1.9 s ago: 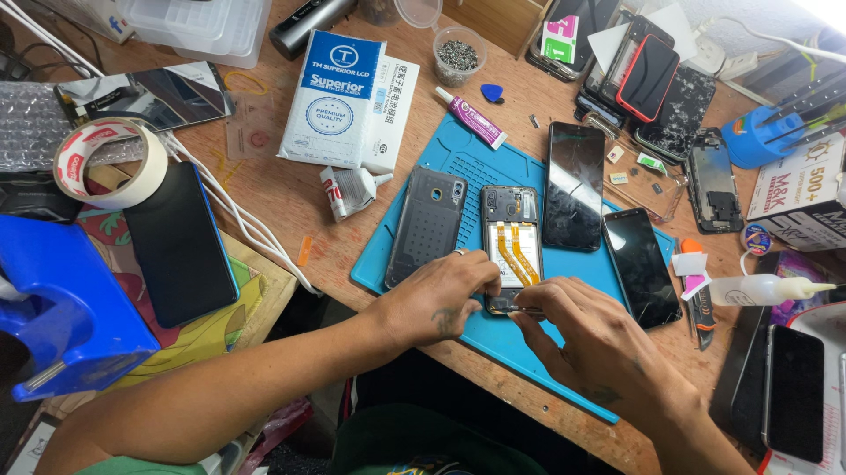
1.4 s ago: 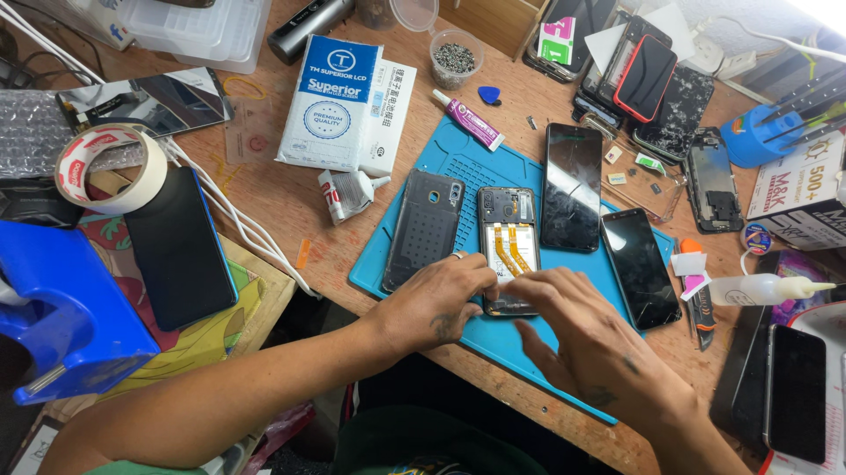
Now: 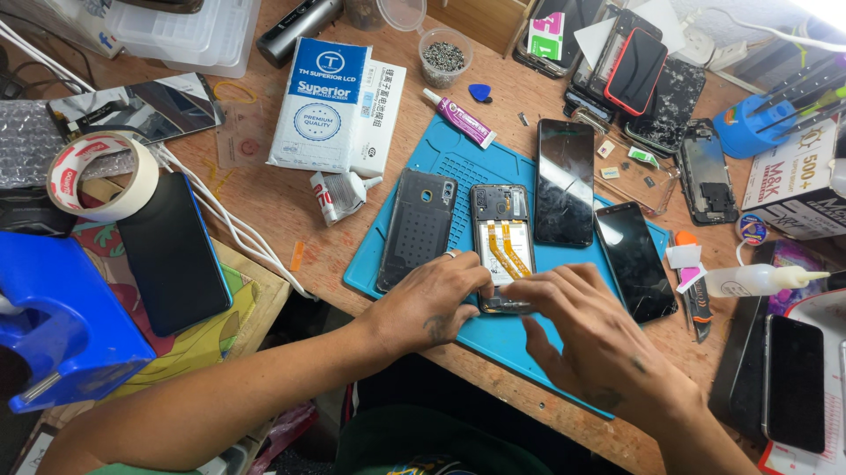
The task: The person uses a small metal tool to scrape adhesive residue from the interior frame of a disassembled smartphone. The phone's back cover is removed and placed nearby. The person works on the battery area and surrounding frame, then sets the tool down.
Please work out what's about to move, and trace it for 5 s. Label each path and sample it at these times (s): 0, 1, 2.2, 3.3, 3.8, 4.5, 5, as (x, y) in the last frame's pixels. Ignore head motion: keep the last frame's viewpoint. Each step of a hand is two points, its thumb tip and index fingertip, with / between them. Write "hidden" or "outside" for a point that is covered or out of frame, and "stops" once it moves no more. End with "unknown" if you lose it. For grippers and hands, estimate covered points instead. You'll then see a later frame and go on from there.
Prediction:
left hand: (477, 319)/(486, 295) (479, 319)/(485, 294) (482, 308)/(480, 306) (473, 310)/(483, 301) (474, 314)/(487, 304) (488, 316)/(483, 303) (480, 320)/(481, 311)
right hand: (524, 329)/(512, 287) (508, 344)/(516, 265) (538, 311)/(540, 287) (532, 312)/(538, 287) stops

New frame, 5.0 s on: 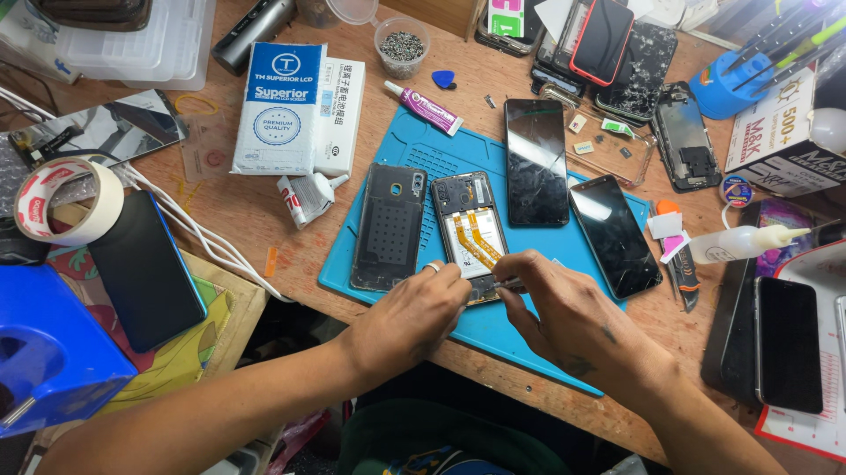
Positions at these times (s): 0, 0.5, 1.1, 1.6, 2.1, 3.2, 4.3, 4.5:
left hand: (455, 313)/(455, 304) (450, 309)/(456, 301) (445, 305)/(459, 297) (452, 307)/(459, 296) (445, 307)/(456, 298) (460, 296)/(454, 292) (424, 24)/(411, 17) (450, 156)/(447, 153)

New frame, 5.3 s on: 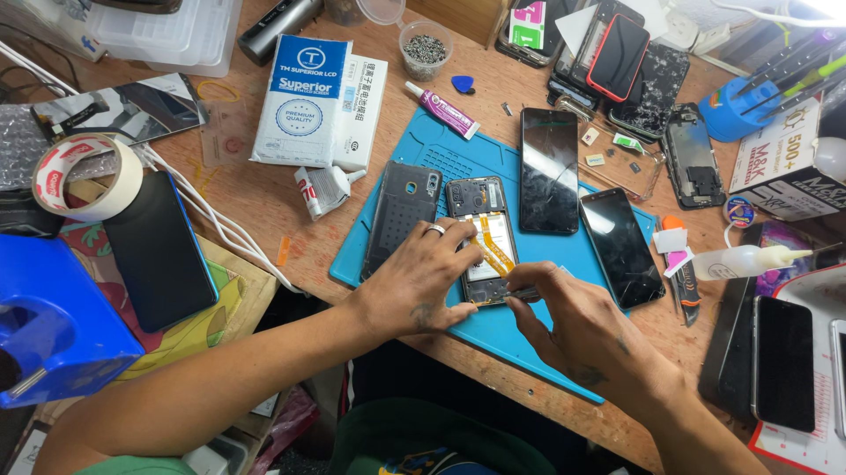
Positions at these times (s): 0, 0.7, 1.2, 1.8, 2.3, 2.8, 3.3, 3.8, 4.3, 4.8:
small metal screwdriver with red cap: (524, 293) (521, 299) (522, 290) (522, 289) (529, 286) (536, 284) (549, 281) (502, 296) (488, 301) (495, 294)
right hand: (510, 310)/(517, 282) (502, 309)/(513, 296) (509, 321)/(522, 272) (508, 320)/(521, 270) (515, 321)/(509, 275) (511, 296)/(516, 258) (532, 299)/(534, 257) (501, 306)/(516, 306) (490, 312)/(503, 308) (496, 314)/(510, 302)

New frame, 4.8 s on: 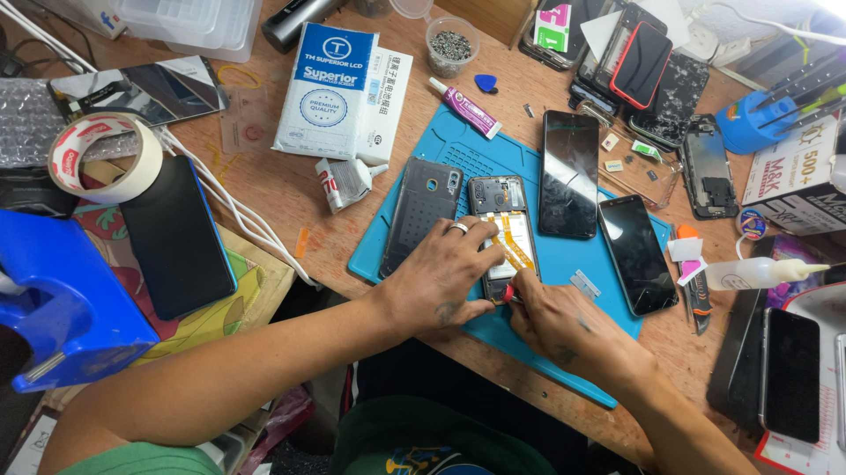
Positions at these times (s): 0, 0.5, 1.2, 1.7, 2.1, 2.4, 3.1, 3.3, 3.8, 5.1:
small metal screwdriver with red cap: (510, 293) (510, 295) (516, 286) (525, 280) (564, 195) (486, 21) (602, 72) (642, 227) (573, 281) (572, 286)
left hand: (491, 312)/(499, 253) (495, 309)/(499, 255) (493, 309)/(499, 261) (494, 309)/(501, 257) (493, 308)/(495, 264) (504, 313)/(504, 265) (496, 305)/(498, 257) (493, 300)/(493, 254) (496, 295)/(498, 244) (498, 293)/(499, 240)
right hand: (512, 312)/(525, 301) (509, 310)/(526, 303) (512, 305)/(527, 293) (523, 302)/(538, 288) (560, 211)/(568, 217) (484, 36)/(499, 52) (573, 85)/(553, 96) (594, 235)/(595, 227) (554, 285)/(570, 262) (549, 286)/(565, 286)

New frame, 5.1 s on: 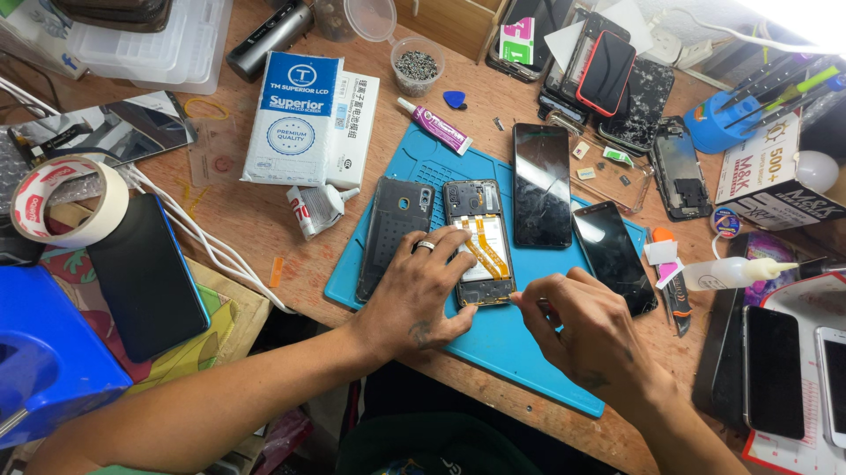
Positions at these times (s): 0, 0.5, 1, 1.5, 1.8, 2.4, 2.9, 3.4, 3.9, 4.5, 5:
small metal screwdriver with red cap: (542, 303) (543, 304) (536, 292) (536, 295) (539, 297) (548, 293) (539, 296) (541, 299) (541, 293) (550, 294) (558, 291)
left hand: (473, 311)/(471, 259) (472, 310)/(469, 259) (472, 310)/(470, 258) (472, 311)/(470, 258) (471, 311)/(472, 257) (473, 311)/(471, 258) (473, 311)/(472, 257) (471, 311)/(470, 258) (470, 312)/(470, 258) (495, 312)/(489, 304) (496, 304)/(495, 293)
right hand: (519, 305)/(535, 304) (524, 303)/(542, 302) (509, 292)/(539, 294) (510, 305)/(515, 271) (513, 311)/(522, 269) (524, 309)/(531, 273) (523, 321)/(522, 259) (532, 315)/(525, 279) (534, 307)/(540, 284) (544, 310)/(548, 276) (543, 304)/(551, 273)

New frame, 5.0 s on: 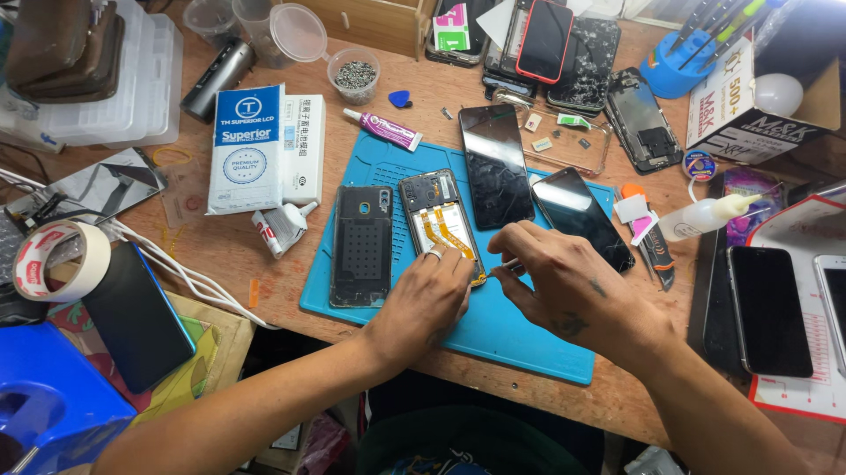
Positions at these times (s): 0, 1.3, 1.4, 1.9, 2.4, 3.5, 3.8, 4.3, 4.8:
small metal screwdriver with red cap: (509, 265) (497, 271) (495, 271) (496, 271) (498, 270) (486, 281) (481, 283) stops
right hand: (497, 281)/(499, 249) (492, 280)/(493, 259) (491, 280)/(491, 258) (491, 278)/(491, 259) (494, 278)/(495, 258) (481, 296)/(484, 267) (483, 296)/(483, 273) stops

